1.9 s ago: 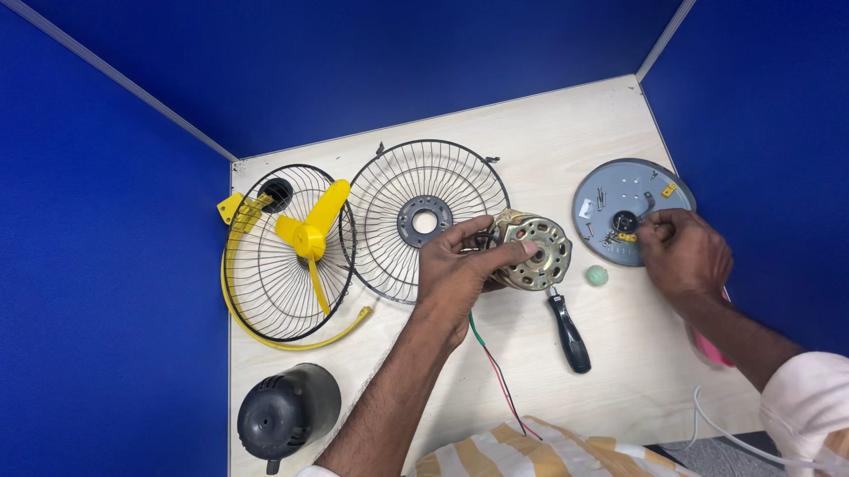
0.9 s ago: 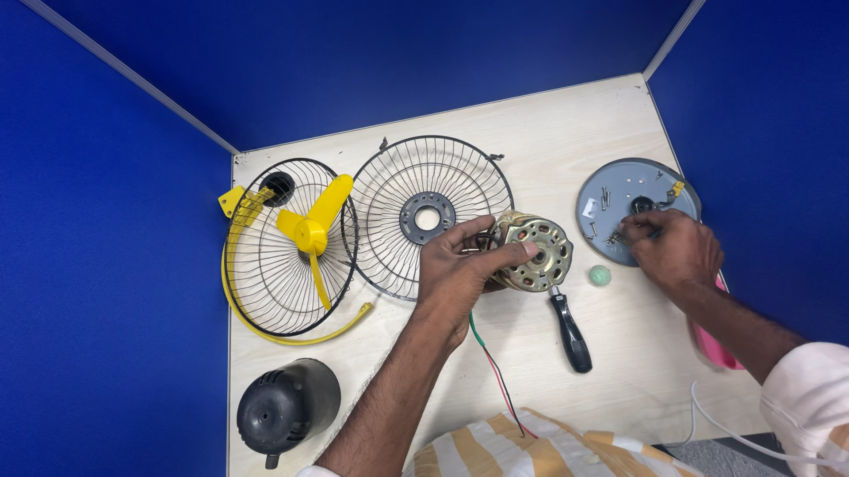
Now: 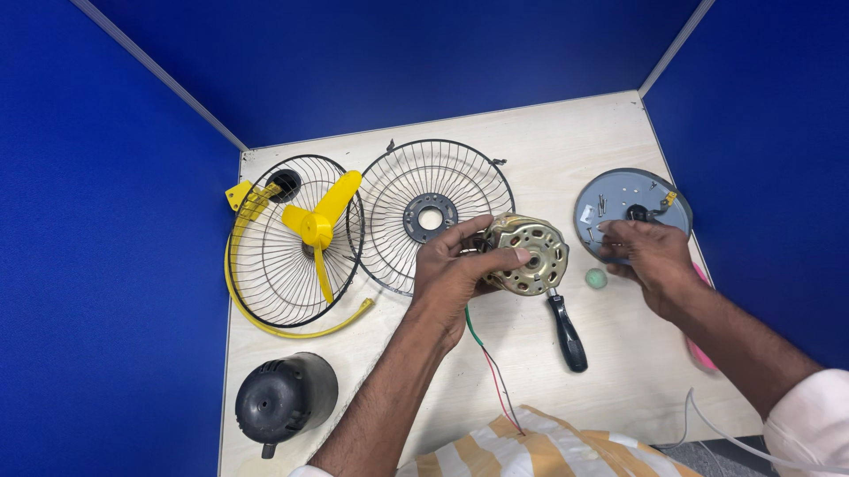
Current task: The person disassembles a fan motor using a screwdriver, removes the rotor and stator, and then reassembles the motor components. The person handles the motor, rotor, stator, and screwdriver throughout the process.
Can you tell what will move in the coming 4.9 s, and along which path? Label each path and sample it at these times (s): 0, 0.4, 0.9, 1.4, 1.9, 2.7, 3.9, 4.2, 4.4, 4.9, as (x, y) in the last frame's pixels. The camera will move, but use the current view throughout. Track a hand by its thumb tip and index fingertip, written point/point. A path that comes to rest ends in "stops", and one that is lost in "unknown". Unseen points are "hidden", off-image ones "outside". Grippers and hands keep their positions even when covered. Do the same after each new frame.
brass-colored fan motor with wires: (527, 254) (519, 241) (519, 265) (524, 271) (529, 275) (535, 276) (515, 269) (498, 264) (493, 266) (483, 275)
small metal nut: hidden (576, 211) (557, 215) (543, 218) (539, 223) (526, 222) (497, 219) (477, 216) (471, 218) (459, 230)
left hand: (521, 260)/(493, 225) (511, 242)/(492, 216) (528, 280)/(503, 227) (544, 303)/(529, 227) (547, 298)/(535, 231) (539, 277)/(525, 230) (510, 268)/(497, 223) (495, 263)/(480, 217) (490, 265)/(475, 221) (481, 274)/(461, 229)
right hand: (609, 227)/(603, 234) (577, 213)/(567, 220) (570, 214)/(550, 221) (557, 218)/(543, 226) (549, 227)/(541, 233) (559, 213)/(548, 216) (639, 271)/(637, 266) (639, 276)/(637, 269) (638, 258)/(641, 253) (604, 213)/(604, 196)

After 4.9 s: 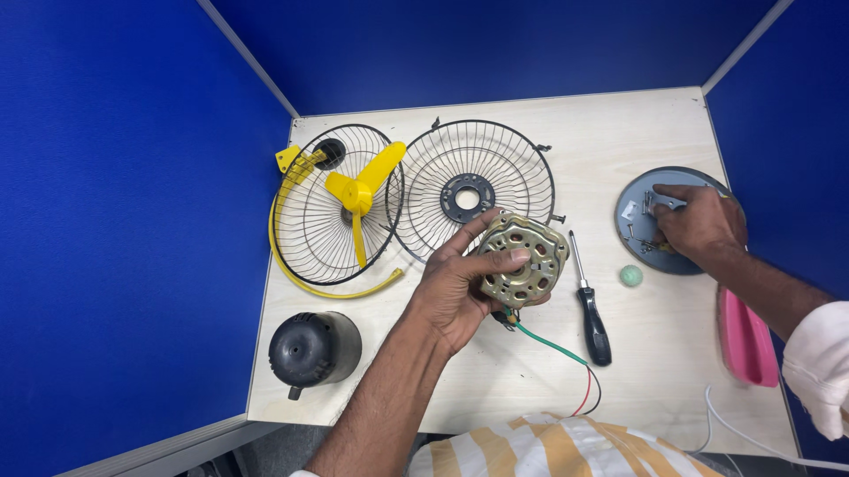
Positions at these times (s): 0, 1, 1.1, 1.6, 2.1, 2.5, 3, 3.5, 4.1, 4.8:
brass-colored fan motor with wires: (520, 261) (551, 245) (554, 244) (571, 243) (579, 259) (587, 273) (571, 310) (565, 286) (529, 284) (503, 281)
small metal nut: (501, 212) (538, 193) (541, 193) hidden hidden hidden hidden hidden hidden hidden
thin metal bolt: hidden hidden (659, 213) (624, 191) (603, 228) (607, 249) (592, 285) (594, 279) hidden hidden
left hand: (520, 259)/(503, 212) (554, 240)/(537, 198) (558, 240)/(540, 197) (585, 243)/(560, 198) (606, 273)/(574, 212) (620, 305)/(586, 226) (597, 346)/(561, 256) (587, 334)/(564, 244) (553, 322)/(529, 246) (527, 316)/(502, 241)
right hand: (656, 213)/(659, 196) (663, 217)/(672, 214) (661, 218)/(670, 212) (649, 209)/(641, 193) (623, 240)/(615, 232) (629, 263)/(620, 256) (611, 297)/(608, 279) (600, 294)/(599, 270) (573, 250)/(567, 243) (545, 248)/(548, 244)

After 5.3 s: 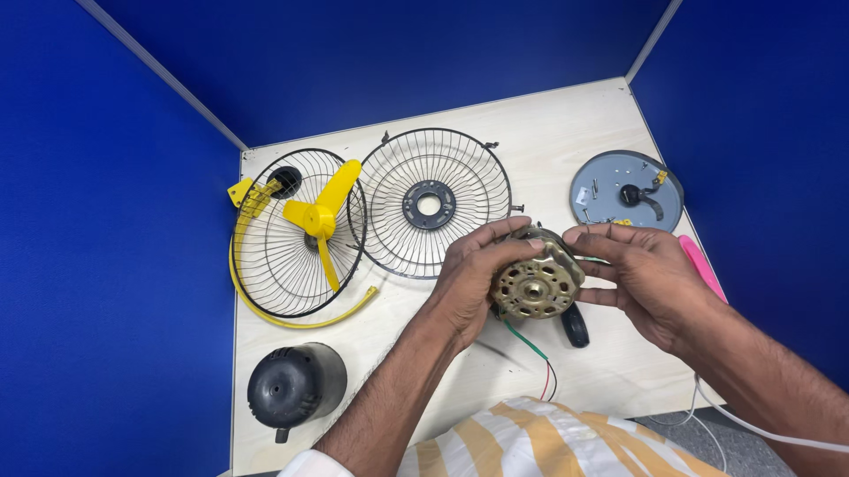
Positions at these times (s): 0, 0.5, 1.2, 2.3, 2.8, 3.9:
brass-colored fan motor with wires: (536, 274) (535, 253) (538, 247) stops
thin metal bolt: hidden (563, 221) (572, 234) (574, 252) stops
left hand: (535, 247)/(528, 226) (555, 264)/(538, 200) (566, 271)/(538, 190) (563, 290)/(547, 203) (567, 286)/(549, 199) (563, 280)/(548, 200)
right hand: (583, 241)/(567, 247) (584, 231)/(572, 220) (593, 233)/(581, 228) (582, 240)/(579, 249) stops

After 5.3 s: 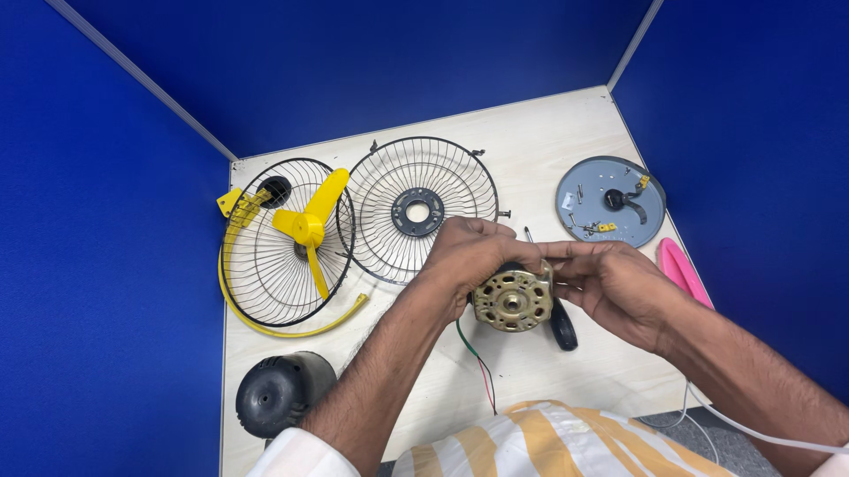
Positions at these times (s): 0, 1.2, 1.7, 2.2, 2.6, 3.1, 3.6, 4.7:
brass-colored fan motor with wires: (513, 291) (531, 274) (568, 262) (566, 262) (566, 256) (547, 204) (544, 189) (547, 199)
small metal nut: hidden hidden hidden hidden hidden (616, 146) (576, 173) (572, 193)
left hand: (531, 269)/(514, 259) (551, 255)/(528, 221) (590, 248)/(567, 201) (588, 246)/(564, 202) (590, 244)/(565, 198) (575, 211)/(547, 155) (568, 218)/(543, 139) (559, 235)/(543, 158)
right hand: (566, 257)/(531, 255) (607, 229)/(594, 229) (664, 224)/(674, 196) (667, 182)/(683, 177) (660, 179)/(670, 180) (640, 146)/(624, 147) (594, 173)/(577, 175) (586, 190)/(579, 195)

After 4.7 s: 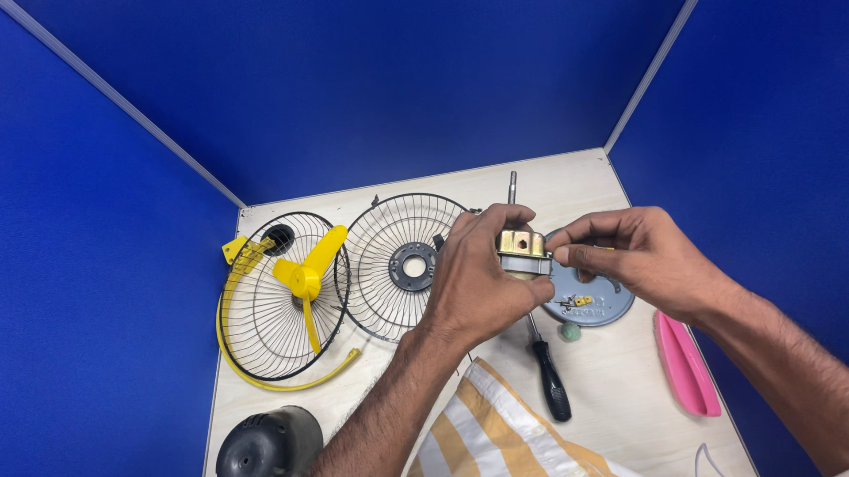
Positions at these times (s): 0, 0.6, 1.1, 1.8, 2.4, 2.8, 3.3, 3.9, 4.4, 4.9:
right hand: (562, 252)/(557, 255) (564, 248)/(561, 237) (559, 254)/(563, 231) (569, 248)/(571, 225) (564, 247)/(561, 239) (572, 250)/(566, 238) (571, 247)/(568, 233) (570, 247)/(567, 228) (563, 248)/(568, 223) (564, 246)/(563, 228)

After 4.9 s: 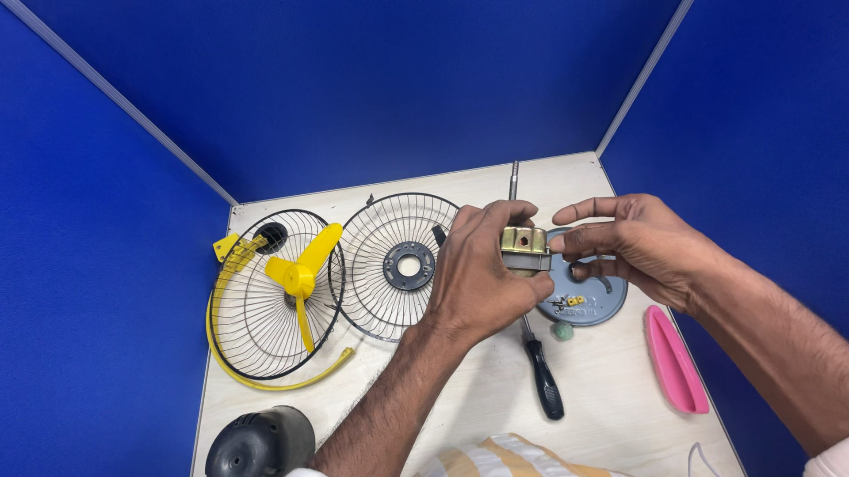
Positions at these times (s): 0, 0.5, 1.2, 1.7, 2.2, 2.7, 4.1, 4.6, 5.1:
brass-colored fan motor with wires: (524, 256) (525, 253) (523, 247) (523, 243) (521, 243) (523, 244) (518, 245) (510, 229) (499, 246)
thin metal bolt: hidden hidden hidden hidden hidden hidden (547, 235) (537, 215) (524, 233)
left hand: (534, 287)/(525, 214) (534, 283)/(526, 210) (534, 274)/(524, 205) (536, 267)/(525, 201) (533, 268)/(523, 202) (536, 268)/(526, 202) (545, 256)/(537, 220) (538, 232)/(522, 195) (523, 245)/(507, 212)
right hand: (561, 245)/(560, 227) (561, 240)/(558, 226) (568, 231)/(563, 217) (570, 226)/(566, 209) (567, 227)/(562, 210) (564, 226)/(562, 202) (597, 235)/(576, 204) (622, 260)/(602, 246) (597, 295)/(601, 290)

